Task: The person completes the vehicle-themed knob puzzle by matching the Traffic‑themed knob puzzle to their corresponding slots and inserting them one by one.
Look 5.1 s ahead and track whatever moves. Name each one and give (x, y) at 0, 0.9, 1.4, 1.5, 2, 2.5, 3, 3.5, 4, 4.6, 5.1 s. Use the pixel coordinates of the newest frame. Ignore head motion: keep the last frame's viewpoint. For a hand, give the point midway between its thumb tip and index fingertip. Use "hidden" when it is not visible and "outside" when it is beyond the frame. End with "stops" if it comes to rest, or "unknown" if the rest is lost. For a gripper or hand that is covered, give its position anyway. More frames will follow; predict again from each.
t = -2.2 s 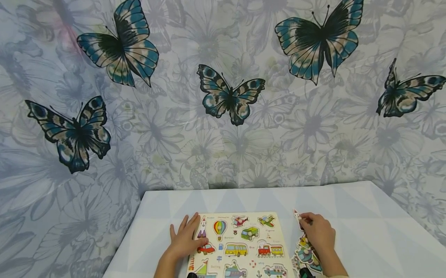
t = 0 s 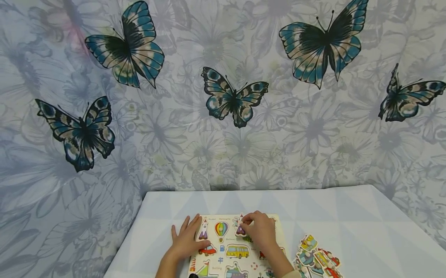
purple and white rocket puzzle piece: (241, 226) (208, 230) (205, 230) stops
right hand: (240, 227) (209, 229) (204, 229) (203, 230) (203, 231) (204, 231) (204, 229) (224, 225) (260, 228) (292, 238) (303, 243)

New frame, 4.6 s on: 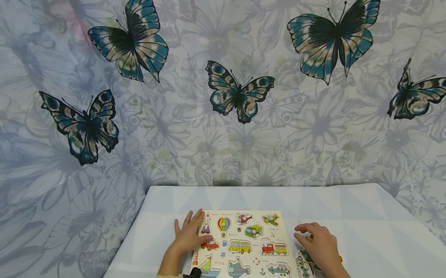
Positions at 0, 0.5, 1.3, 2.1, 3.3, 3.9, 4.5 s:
yellow bus puzzle piece: (309, 237) (309, 237) (311, 240) (310, 236) (274, 235) (251, 242) (240, 245)
right hand: (295, 235) (306, 240) (309, 243) (309, 240) (274, 239) (250, 245) (238, 248)

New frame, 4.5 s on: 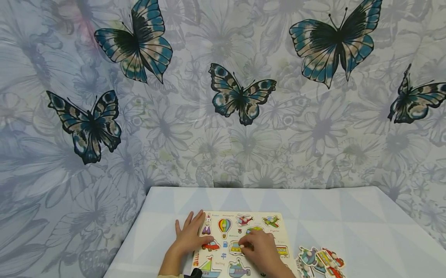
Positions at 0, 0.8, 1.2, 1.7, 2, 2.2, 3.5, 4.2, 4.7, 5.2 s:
right hand: (238, 250) (236, 251) (237, 251) (246, 251) (255, 254) (262, 254) (305, 255) stops

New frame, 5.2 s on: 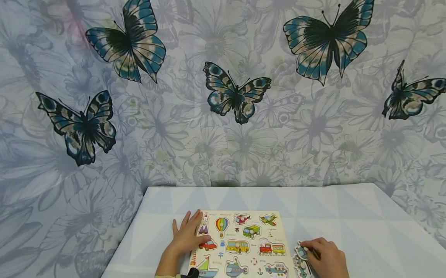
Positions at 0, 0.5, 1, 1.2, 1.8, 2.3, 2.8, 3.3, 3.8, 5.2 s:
blue submarine puzzle piece: (303, 251) (297, 250) (282, 253) (273, 255) (246, 262) (235, 267) (234, 269) (234, 268) (235, 266) (238, 263)
right hand: (304, 252) (297, 250) (281, 252) (272, 255) (244, 262) (234, 268) (232, 271) (232, 271) (233, 270) (279, 255)

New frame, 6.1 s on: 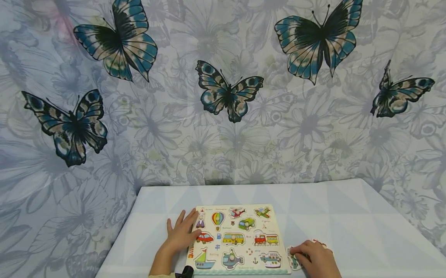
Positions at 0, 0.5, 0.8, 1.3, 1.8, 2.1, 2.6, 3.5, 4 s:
white and teal ship puzzle piece: (295, 259) (294, 259) (295, 259) (294, 257) (276, 259) (271, 260) stops
right hand: (293, 258) (293, 260) (294, 261) (293, 257) (275, 261) (271, 263) (269, 265) (275, 260) (298, 250)

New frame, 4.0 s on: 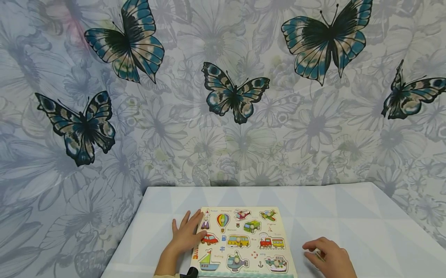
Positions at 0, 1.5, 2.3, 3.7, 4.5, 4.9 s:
red train puzzle piece: hidden (330, 261) (322, 259) (280, 244) (271, 242) (271, 242)
right hand: (305, 255) (329, 262) (320, 260) (282, 245) (271, 245) (270, 247)

